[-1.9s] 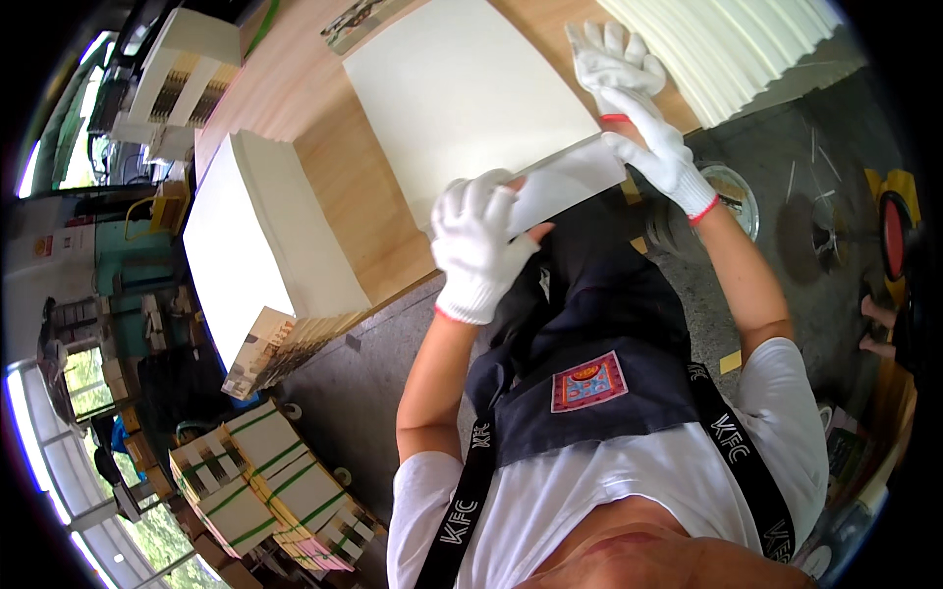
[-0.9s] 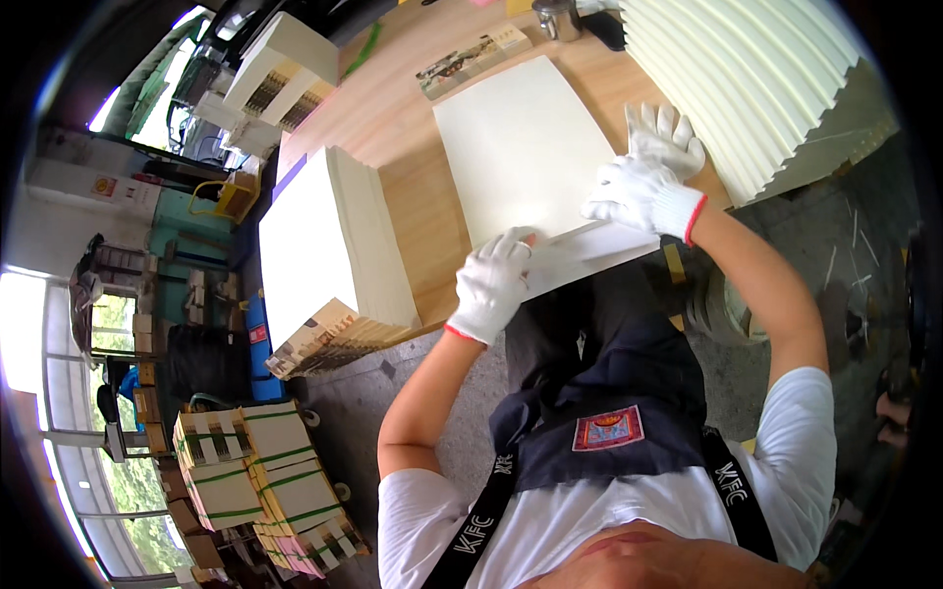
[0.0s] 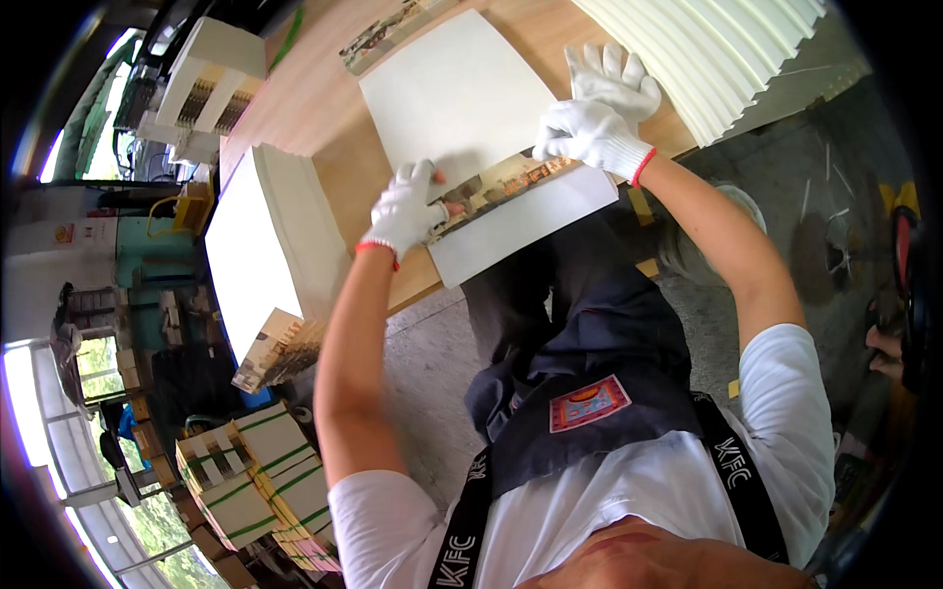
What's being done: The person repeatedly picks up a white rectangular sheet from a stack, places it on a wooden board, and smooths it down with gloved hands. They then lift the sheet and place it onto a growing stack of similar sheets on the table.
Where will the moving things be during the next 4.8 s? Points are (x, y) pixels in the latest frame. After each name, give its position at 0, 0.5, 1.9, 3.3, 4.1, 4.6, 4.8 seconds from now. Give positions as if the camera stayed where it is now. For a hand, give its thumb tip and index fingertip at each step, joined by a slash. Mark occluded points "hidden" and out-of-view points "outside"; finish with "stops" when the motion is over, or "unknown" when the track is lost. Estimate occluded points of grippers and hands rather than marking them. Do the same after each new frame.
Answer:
white paper pad with printed edge strip: (469, 121) (469, 121) (469, 121) (469, 121) (430, 109) (255, 215) (203, 261)
spare white glove with red cuff: (614, 85) (614, 85) (544, 160) (622, 90) stops
left hand: (462, 212)/(438, 177) (455, 205)/(538, 165) (459, 198)/(531, 161) (457, 232)/(472, 215) (413, 178)/(422, 176) (251, 333)/(261, 318) (217, 361)/(223, 353)
right hand: (552, 147)/(551, 147) (565, 118)/(557, 95) (568, 193)/(552, 186) (581, 115)/(563, 101) (505, 58)/(506, 81) (398, 98)/(385, 86) (280, 182)/(277, 174)

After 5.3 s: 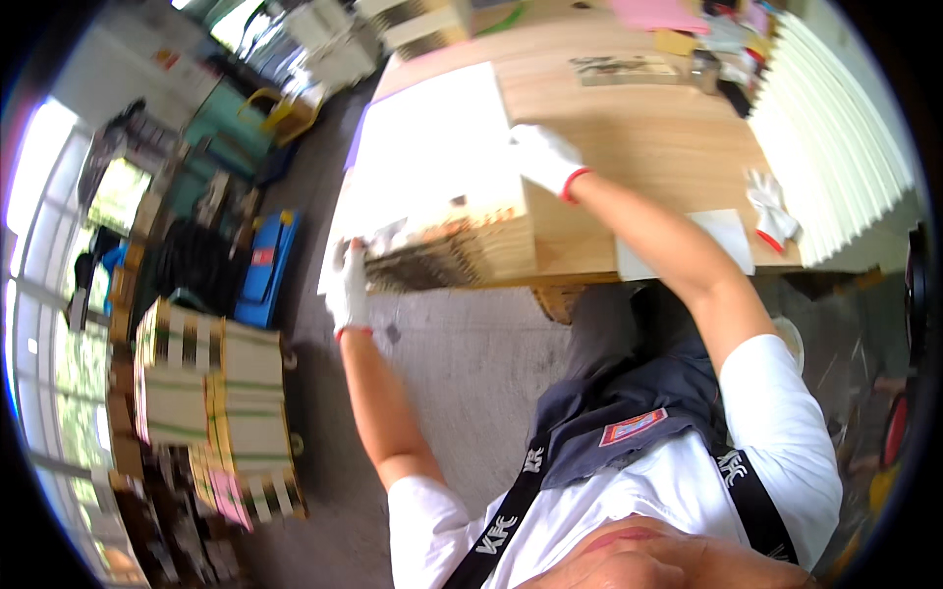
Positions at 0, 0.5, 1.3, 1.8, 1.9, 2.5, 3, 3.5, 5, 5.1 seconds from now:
white paper pad with printed edge strip: hidden hidden hidden hidden hidden (726, 96) (669, 171) (674, 164) stops
left hand: (350, 243)/(348, 238) (692, 141)/(711, 75) (865, 120)/(864, 114) unknown
right hand: (494, 152)/(508, 154) (587, 179)/(589, 185) (735, 242)/(720, 244) (738, 270)/(721, 271) (736, 273)/(720, 273) (780, 175)/(747, 185) (713, 190)/(721, 188) (718, 243)/(737, 215) (715, 258)/(737, 215) (716, 257)/(737, 215)

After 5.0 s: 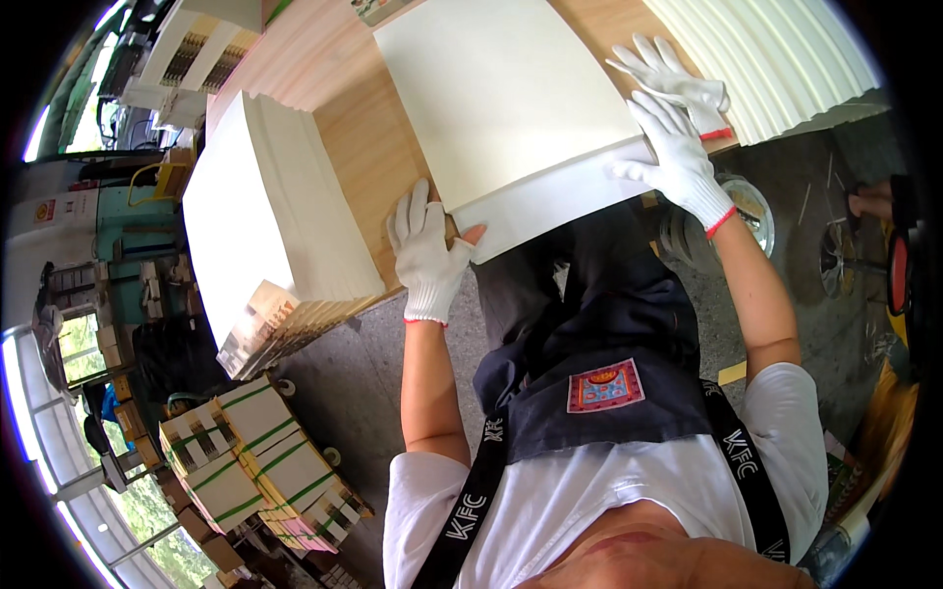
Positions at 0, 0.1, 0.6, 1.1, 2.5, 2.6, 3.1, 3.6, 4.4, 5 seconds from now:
spare white glove with red cuff: (675, 82) (675, 82) (675, 82) (675, 82) (675, 82) (675, 82) (675, 82) (675, 82) (531, 190) (610, 149)
left hand: (478, 230)/(436, 192) (478, 229)/(435, 191) (607, 214)/(594, 177) (587, 186)/(583, 180) (488, 171)/(468, 171) (484, 169)/(465, 171) (480, 175)/(463, 171) (486, 168)/(558, 130) (510, 147)/(561, 126) (484, 156)/(551, 134)
right hand: (618, 164)/(635, 98) (618, 163)/(635, 98) (640, 137)/(644, 90) (649, 133)/(643, 93) (593, 134)/(600, 109) (591, 132)/(603, 113) (589, 134)/(604, 120) (585, 123)/(600, 114) (559, 184)/(543, 173) (643, 146)/(627, 130)

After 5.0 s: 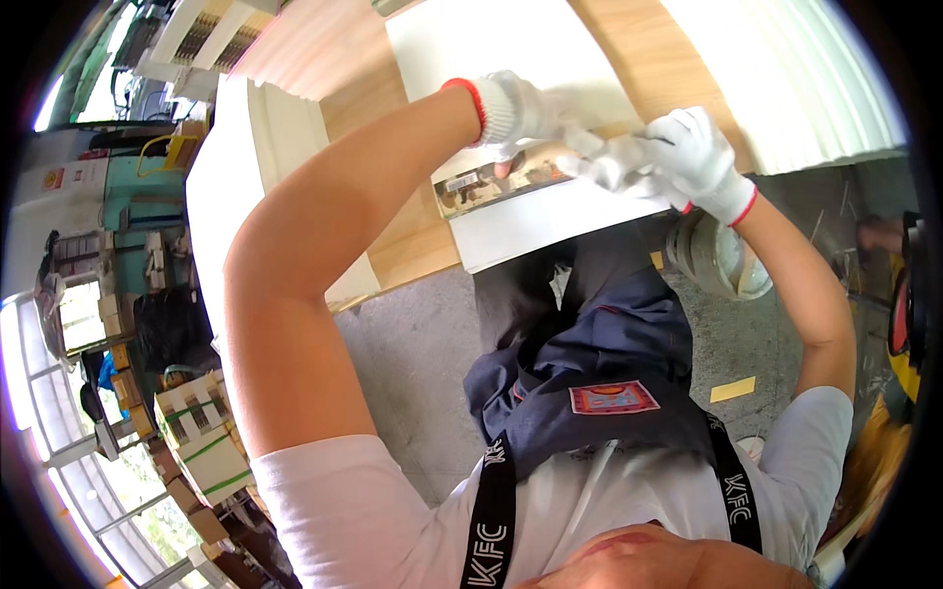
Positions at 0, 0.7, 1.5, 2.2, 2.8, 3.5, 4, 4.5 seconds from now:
white paper pad with printed edge strip: (508, 59) (508, 59) (431, 82) (235, 221) (219, 212) stops
spare white glove with red cuff: (619, 165) (697, 99) stops
left hand: (489, 159)/(561, 140) (451, 204)/(471, 194) (370, 196)/(351, 177) (222, 324)/(229, 318) (231, 247)/(159, 223) unknown
right hand: (655, 164)/(640, 146) (648, 120)/(641, 98) (561, 45)/(549, 39) (267, 185)/(302, 148) (307, 187)/(345, 163) (636, 177)/(623, 169) (662, 199)/(644, 192) (682, 210)/(660, 206)

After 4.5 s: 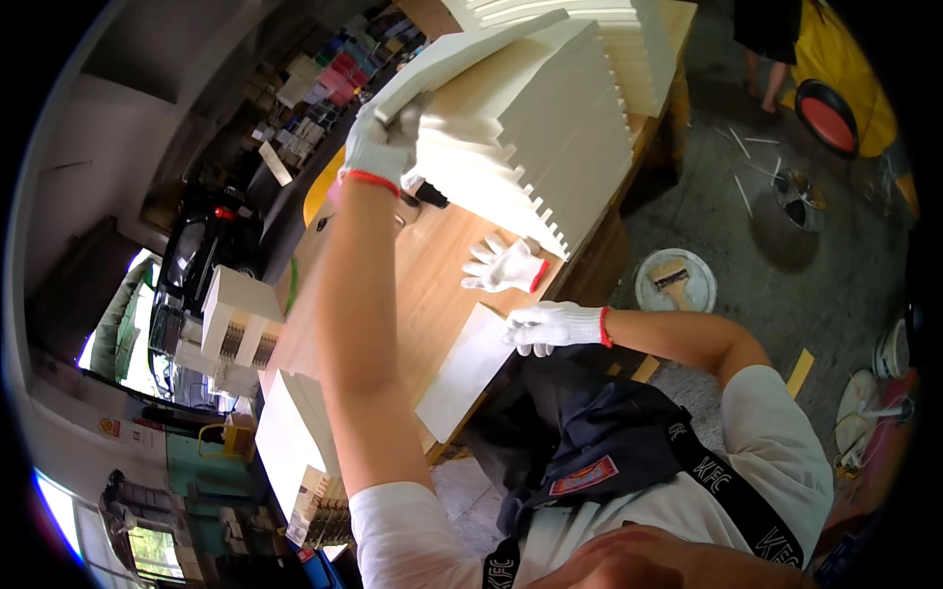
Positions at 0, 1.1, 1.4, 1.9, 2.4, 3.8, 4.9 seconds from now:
white paper pad with printed edge strip: (457, 56) (420, 334) (406, 332) stops
left hand: (393, 95)/(409, 85) (413, 387)/(407, 387) (445, 425)/(416, 418) (449, 426)/(424, 422) (449, 425)/(423, 420) (472, 402)/(462, 370) (440, 389)/(425, 349)
right hand: (511, 336)/(513, 343) (483, 293)/(486, 273) (505, 331)/(502, 291) (513, 337)/(503, 292) (512, 339)/(503, 292) (481, 321)/(478, 314) (481, 333)/(485, 322)

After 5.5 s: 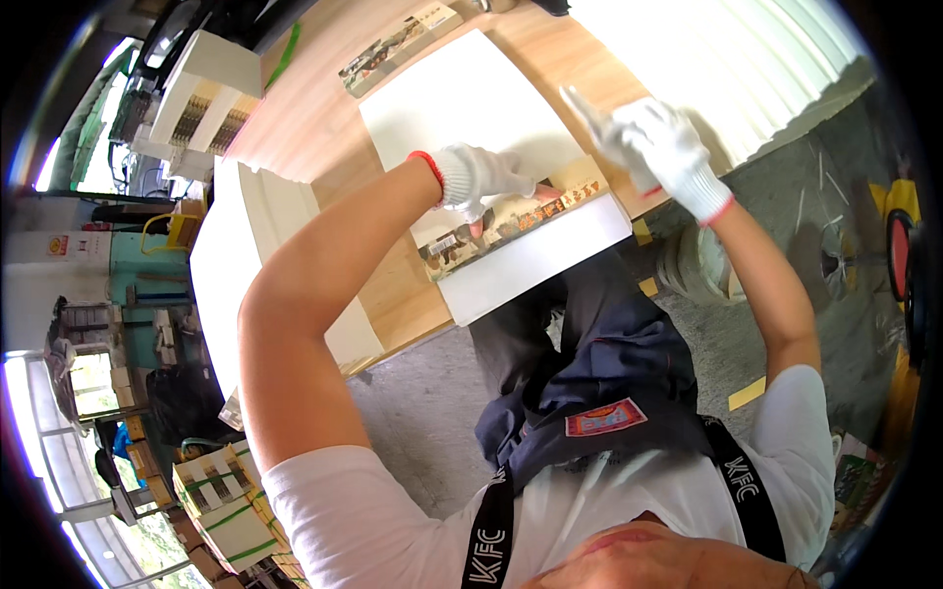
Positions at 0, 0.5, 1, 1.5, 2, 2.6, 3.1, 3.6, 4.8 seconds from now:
white paper pad with printed edge strip: (474, 133) (474, 133) (474, 133) (474, 133) (474, 133) (469, 131) (386, 193) (210, 298) (217, 330)
spare white glove with red cuff: (616, 140) (433, 294) (533, 237) (633, 187) (644, 125) stops
left hand: (475, 231)/(533, 193) (491, 214)/(561, 184) (496, 195)/(550, 182) (505, 224)/(537, 183) (508, 268)/(519, 251) (425, 213)/(436, 210) (356, 286)/(356, 270) (221, 388)/(230, 385) (755, 46)/outside
right hand: (628, 149)/(603, 121) (452, 276)/(446, 267) (544, 242)/(555, 229) (629, 171)/(613, 148) (578, 179)/(565, 142) (553, 112)/(548, 101) (521, 117)/(511, 107) (292, 199)/(285, 171) (528, 238)/(533, 229)

